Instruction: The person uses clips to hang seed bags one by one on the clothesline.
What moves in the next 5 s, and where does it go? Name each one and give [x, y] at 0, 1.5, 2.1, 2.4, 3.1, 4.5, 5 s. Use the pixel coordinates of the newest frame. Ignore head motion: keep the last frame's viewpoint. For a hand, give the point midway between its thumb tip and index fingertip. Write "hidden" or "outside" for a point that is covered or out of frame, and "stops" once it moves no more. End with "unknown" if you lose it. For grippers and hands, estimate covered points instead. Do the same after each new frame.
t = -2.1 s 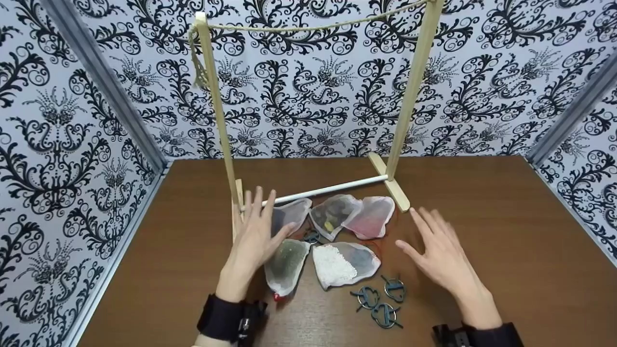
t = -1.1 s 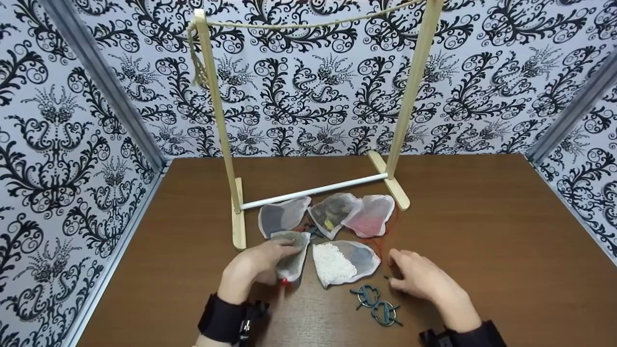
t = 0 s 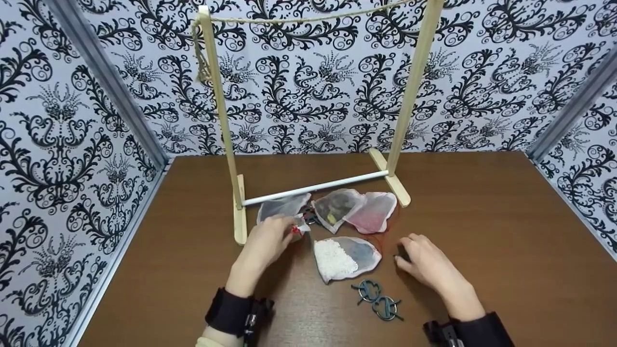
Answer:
mesh bag of green seeds: [298, 227] [297, 211] [277, 153] [275, 135] [264, 84] [265, 92] [277, 99]
green clip with metal ring: [399, 258] [388, 224] [356, 154] [335, 107] [292, 28] [274, 46] [274, 54]
left hand: [297, 233] [288, 194] [268, 130] [269, 111] [249, 51] [240, 52] [263, 77]
right hand: [401, 255] [398, 220] [366, 154] [347, 105] [307, 24] [276, 43] [276, 58]

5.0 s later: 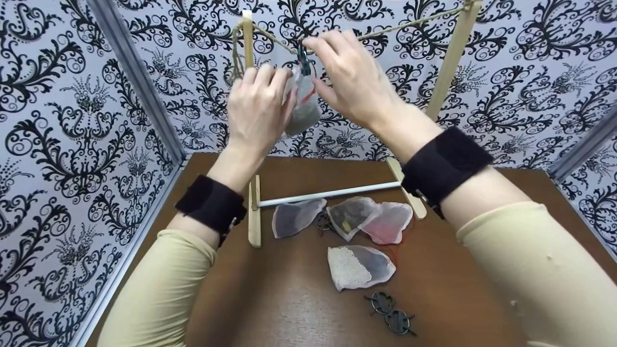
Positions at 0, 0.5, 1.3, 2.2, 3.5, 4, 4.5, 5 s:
mesh bag of white seeds: [360, 267] [360, 267] [361, 258] [334, 245] [332, 224] stops
green clip with metal ring: [381, 303] [381, 303] [376, 300] [375, 273] [397, 268] [390, 295] [381, 265] [385, 261]
green clip with metal ring: [398, 322] [398, 322] [398, 322] [398, 322] [398, 322] [399, 313] [382, 277] [385, 270]
left hand: [295, 83] [323, 149] [355, 270] [333, 252] [329, 229] [327, 229] [326, 224] [325, 220]
right hand: [311, 65] [342, 177] [381, 306] [376, 275] [394, 272] [390, 292] [384, 265] [394, 262]

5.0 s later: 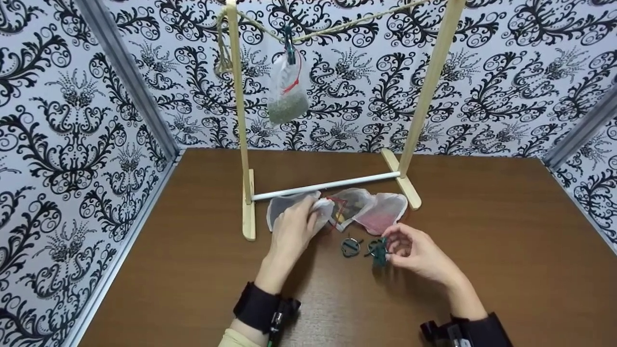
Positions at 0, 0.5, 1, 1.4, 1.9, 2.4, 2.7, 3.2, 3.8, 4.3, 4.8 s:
mesh bag of white seeds: [322, 212] [320, 212] [317, 216] [319, 207] [329, 119] [327, 84] [325, 83] [326, 80] [321, 93] [333, 92] [324, 87]
green clip with metal ring: [379, 251] [379, 248] [372, 229] [380, 165] [366, 89] [357, 23] [344, 25] [340, 32] [334, 45] stops
left hand: [319, 211] [318, 209] [317, 208] [324, 189] [323, 102] [314, 52] [310, 45] [315, 37] [315, 49] [326, 60] [323, 128]
right hand: [388, 251] [391, 249] [385, 229] [392, 169] [377, 87] [365, 19] [351, 20] [344, 24] [342, 39] [349, 48] [369, 108]

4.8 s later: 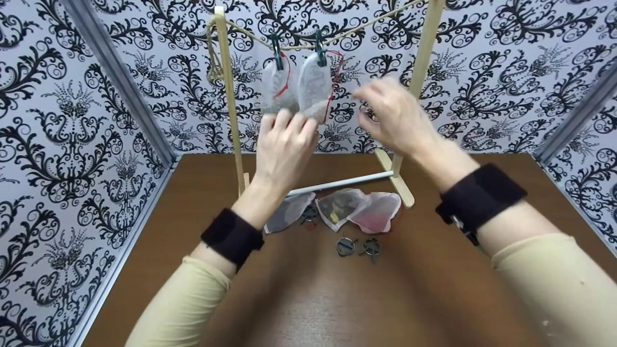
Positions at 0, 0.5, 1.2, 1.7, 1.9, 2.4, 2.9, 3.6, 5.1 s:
mesh bag of dark seeds: [289, 211] [289, 211] [286, 211] [288, 224] [290, 223] [294, 226] [285, 209] [287, 208] [351, 92]
green clip with metal ring: [371, 248] [371, 248] [372, 250] [371, 253] [372, 255] [377, 252] [383, 255] [371, 260] [387, 44]
green clip with metal ring: [309, 214] [309, 214] [309, 214] [313, 228] [313, 229] [315, 237] stops
left hand: [313, 130] [314, 211] [299, 225] [300, 230] [299, 229] [294, 227] [287, 212] [282, 199] [333, 78]
right hand: [356, 109] [363, 230] [371, 254] [368, 255] [369, 259] [372, 258] [386, 258] [382, 257] [393, 42]

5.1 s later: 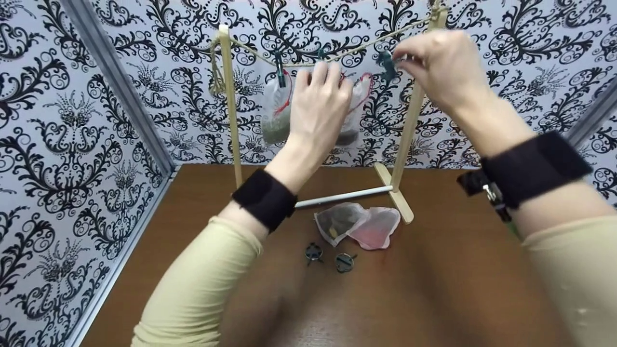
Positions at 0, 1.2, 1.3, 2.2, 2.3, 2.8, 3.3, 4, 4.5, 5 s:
mesh bag of dark seeds: [352, 114] [347, 86] [348, 85] [351, 99] stops
mesh bag of mixed brown and yellow seeds: [338, 222] [338, 222] [338, 222] [338, 222] [338, 222] [338, 222] [338, 222] [334, 217] [325, 223] [325, 230]
green clip with metal ring: [388, 65] [365, 46] [366, 47] [364, 49] [364, 51] stops
green clip with metal ring: [313, 253] [313, 253] [313, 253] [313, 253] [313, 253] [313, 253] [313, 253] hidden hidden [287, 263]
left hand: [334, 96] [334, 59] [334, 59] [350, 65] [352, 65] [346, 107] [342, 194] [337, 236] [325, 234] [325, 239]
right hand: [394, 63] [369, 41] [370, 42] [366, 49] [365, 50] [371, 104] [361, 235] [356, 267] [360, 273] [368, 271]

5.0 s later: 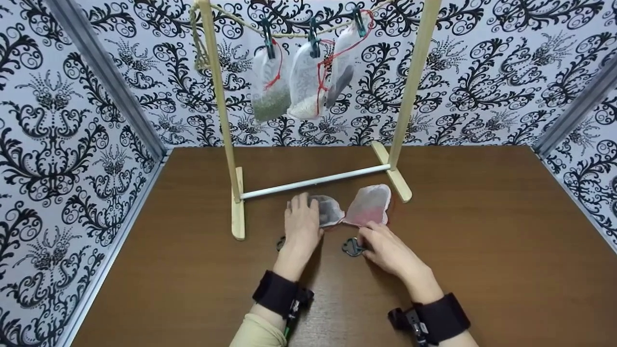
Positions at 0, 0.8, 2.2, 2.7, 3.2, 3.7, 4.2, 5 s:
mesh bag of mixed brown and yellow seeds: [322, 211] [300, 214] [326, 198] [346, 168] [379, 98] [383, 50] [381, 47] [374, 57]
green clip with metal ring: [353, 248] [356, 243] [372, 207] [400, 151] [426, 34] outside outside [387, 5]
left hand: [322, 220] [320, 220] [319, 189] [345, 152] [372, 64] [374, 17] [366, 14] [367, 17]
right hand: [366, 250] [369, 247] [386, 212] [411, 155] [437, 42] outside outside [410, 2]

